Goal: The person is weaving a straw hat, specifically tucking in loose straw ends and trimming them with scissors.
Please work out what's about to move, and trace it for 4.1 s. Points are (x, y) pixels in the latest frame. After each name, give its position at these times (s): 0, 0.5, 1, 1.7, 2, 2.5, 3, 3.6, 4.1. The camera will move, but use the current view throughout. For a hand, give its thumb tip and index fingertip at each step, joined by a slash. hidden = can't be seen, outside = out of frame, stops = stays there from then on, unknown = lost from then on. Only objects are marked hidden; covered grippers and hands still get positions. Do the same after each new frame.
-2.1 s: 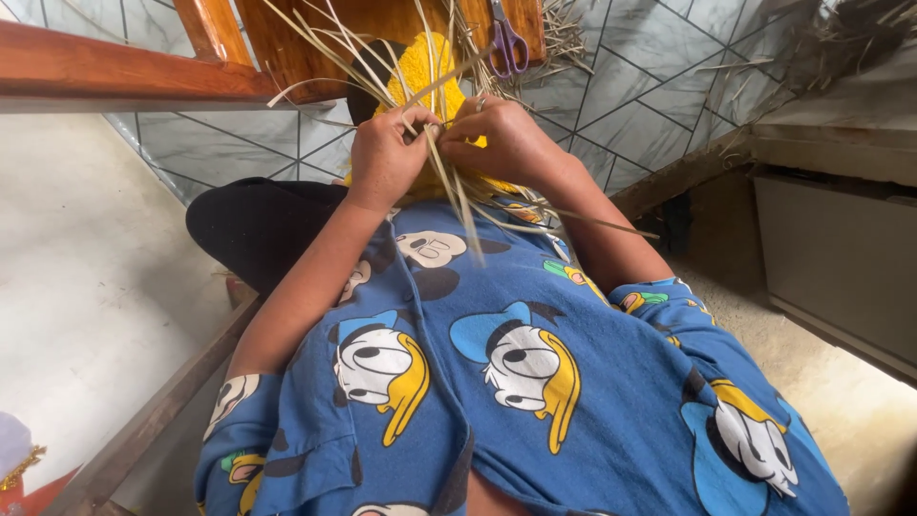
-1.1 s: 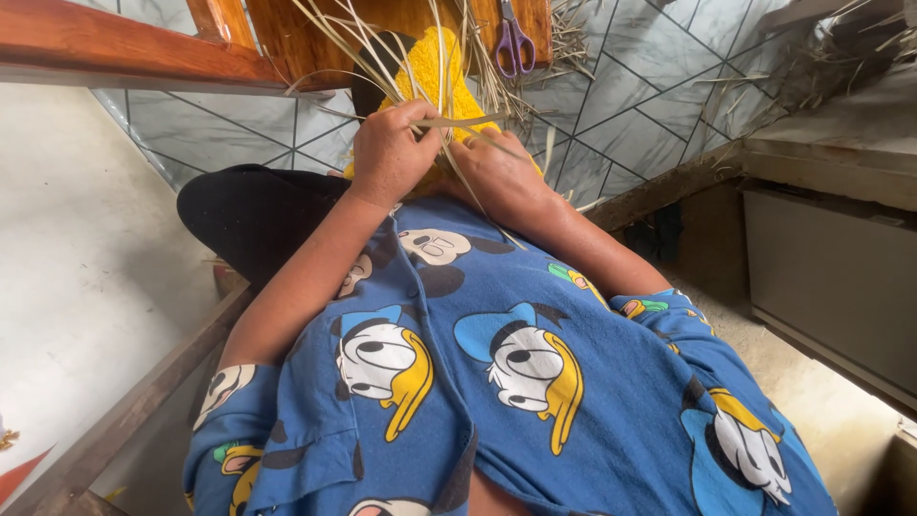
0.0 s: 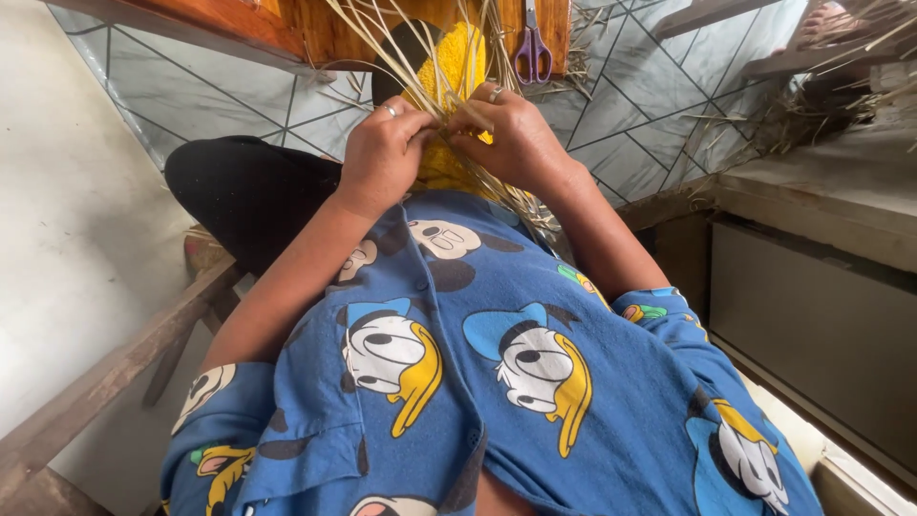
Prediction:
partly woven bunch of straw: (443, 120) (442, 121) (441, 123) (437, 110) (445, 115) (457, 120) (453, 113) (467, 121) (465, 119)
left hand: (428, 132)/(435, 124) (428, 128)/(430, 131) (435, 134)/(436, 134) (420, 118)/(406, 130) (437, 116)/(419, 138) (441, 114)/(432, 125) (460, 123)/(456, 116) (467, 120)/(462, 117) (462, 121)/(470, 114)
right hand: (453, 135)/(454, 132) (460, 136)/(459, 144) (448, 129)/(452, 137) (425, 131)/(418, 132) (459, 123)/(453, 126) (488, 185)/(476, 186) (457, 112)/(457, 105) (477, 136)/(470, 129) (472, 134)/(480, 127)

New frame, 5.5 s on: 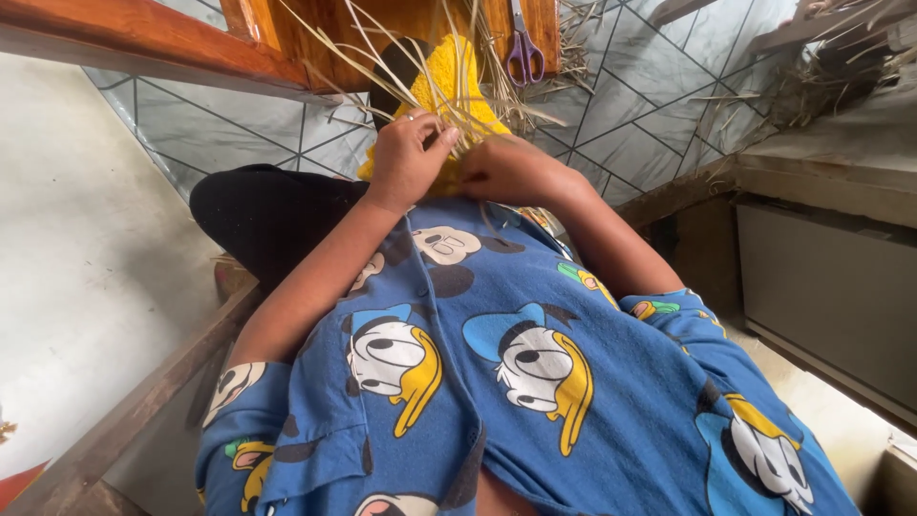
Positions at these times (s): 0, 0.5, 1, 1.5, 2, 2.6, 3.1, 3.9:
partly woven bunch of straw: (460, 138) (456, 136) (470, 137) (467, 149) (470, 114) (459, 128) (484, 141) (461, 126)
purple-handled scissors: (521, 43) (521, 43) (521, 43) (521, 43) (521, 43) (521, 43) (521, 43) (510, 14)
left hand: (457, 131)/(444, 140) (466, 163)/(441, 169) (480, 189)/(495, 112) (465, 174)/(449, 125) (414, 15)/(410, 19) (358, 39)/outside (471, 169)/(465, 127) (485, 79)/(462, 62)
right hand: (456, 190)/(465, 188) (453, 179)/(477, 131) (457, 172)/(467, 138) (502, 185)/(503, 172) (503, 181)/(508, 180) (503, 182)/(499, 185) (525, 180)/(529, 162) (462, 50)/(484, 41)

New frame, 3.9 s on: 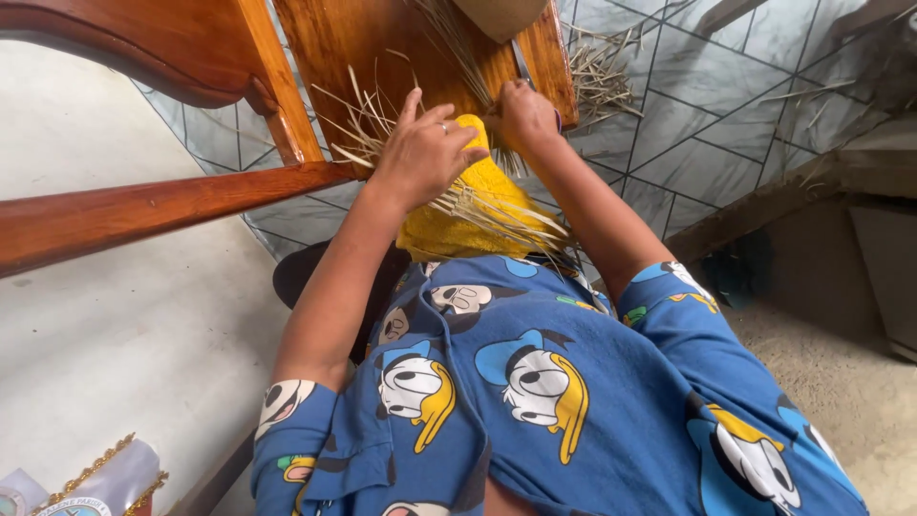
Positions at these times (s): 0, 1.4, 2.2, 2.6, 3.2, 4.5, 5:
partly woven bunch of straw: (456, 201) (459, 234) stops
purple-handled scissors: (523, 75) (523, 72) (505, 168) (516, 218) (611, 176) hidden (575, 176)
single straw strand: hidden (415, 202) (437, 157) (441, 179) (407, 157) (460, 164) (484, 147)
left hand: (486, 149)/(469, 134) outside/(384, 12) (443, 156)/(455, 165) (427, 194)/(433, 202) (373, 189)/(376, 193) (449, 187)/(461, 196) (479, 160)/(497, 174)
right hand: (482, 114)/(502, 102) (505, 98)/(525, 96) (490, 131)/(482, 138) (465, 145)/(477, 182) (576, 104)/(595, 139) (483, 167)/(486, 165) (537, 105)/(528, 105)

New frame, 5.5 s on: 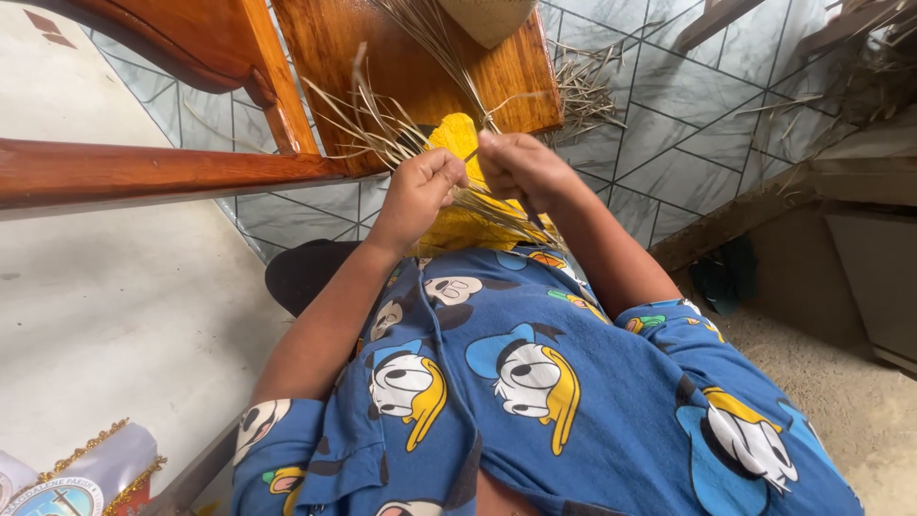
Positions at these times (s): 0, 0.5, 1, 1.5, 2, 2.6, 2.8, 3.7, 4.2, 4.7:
partly woven bunch of straw: (473, 201) (473, 201) (473, 201) (473, 201) (473, 201) (473, 201) (473, 201) (473, 201) (473, 201) (420, 189)
purple-handled scissors: (527, 206) (578, 163) (555, 190) (526, 213) (546, 189) (558, 187) (596, 141) (574, 133) (500, 92) (523, 101)
single straw strand: (470, 155) (428, 160) (469, 167) (465, 165) (462, 156) (453, 170) (419, 152) (427, 165) (442, 158) (430, 141)
left hand: (459, 161)/(469, 183) (394, 174)/(396, 187) (434, 188)/(439, 191) (448, 181)/(445, 201) (417, 236)/(407, 191) (412, 213)/(405, 229) (372, 213)/(369, 228) (394, 211)/(397, 222) (406, 196)/(419, 207) (450, 209)/(448, 214)
right hand: (484, 128)/(502, 167) (548, 84)/(544, 122) (501, 114)/(520, 148) (474, 163)/(486, 181) (492, 123)/(517, 156) (513, 112)/(540, 145) (598, 43)/(603, 89) (552, 75)/(552, 91) (511, 98)/(509, 100) (468, 197)/(460, 200)

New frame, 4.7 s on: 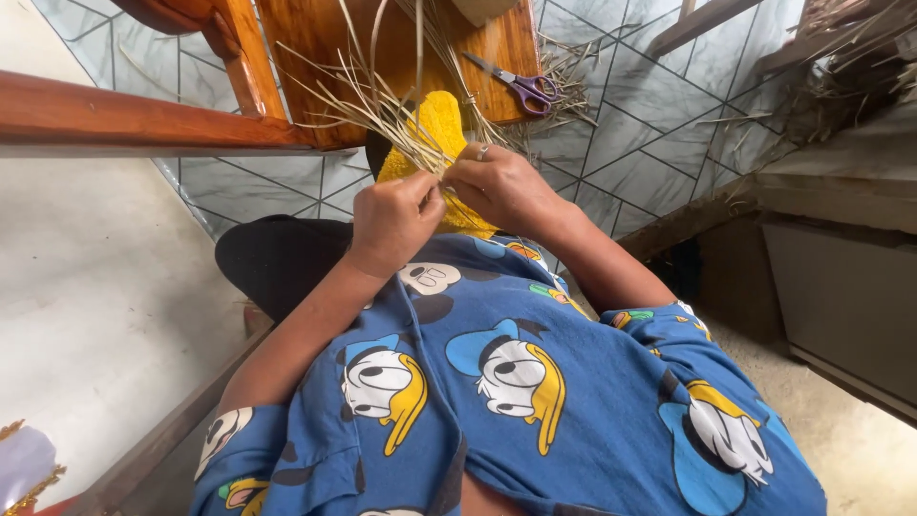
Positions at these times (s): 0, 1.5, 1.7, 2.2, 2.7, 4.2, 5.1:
single straw strand: (420, 115) (429, 182) (431, 189) (432, 182) (422, 176) (436, 223) (427, 169)
left hand: (436, 190)/(433, 195) (419, 198)/(426, 197) (427, 201)/(433, 200) (375, 194)/(385, 164) (341, 187)/(341, 188) (428, 220)/(435, 222) (334, 207)/(343, 215)
right hand: (455, 179)/(446, 182) (438, 190)/(438, 183) (439, 201)/(443, 201) (485, 178)/(488, 182) (500, 167)/(500, 177) (446, 220)/(451, 223) (552, 128)/(551, 134)

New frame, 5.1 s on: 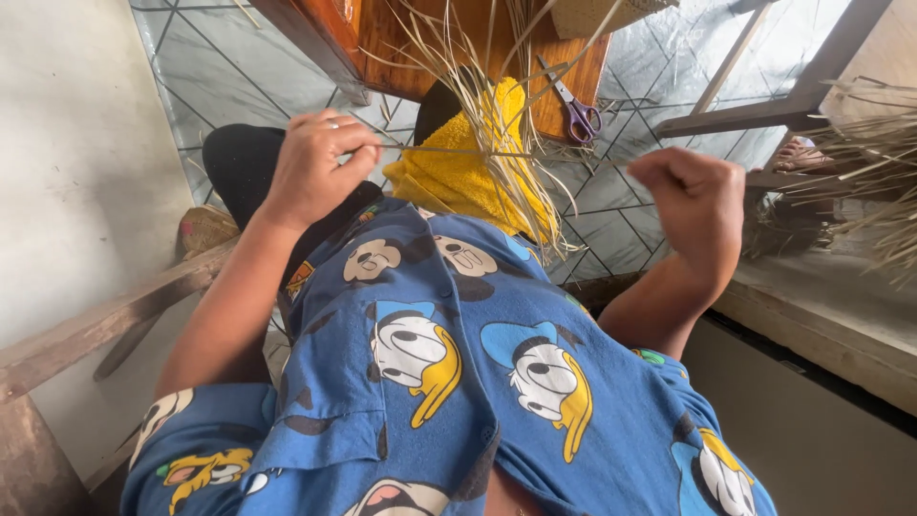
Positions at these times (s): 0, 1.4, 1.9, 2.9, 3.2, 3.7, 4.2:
single straw strand: (494, 153) (471, 159) (512, 121) (412, 133) (417, 129) (523, 194) (513, 180)
left hand: (382, 152)/(388, 164) (427, 166)/(410, 171) (479, 182)/(461, 173) (402, 45)/(422, 54) (399, 35)/(414, 56) (517, 207)/(525, 184) (475, 189)/(467, 198)
right hand: (624, 164)/(620, 169) (577, 148)/(566, 137) (509, 173)/(505, 170) (475, 244)/(466, 229) (491, 244)/(478, 236) (514, 210)/(518, 221) (567, 177)/(570, 173)

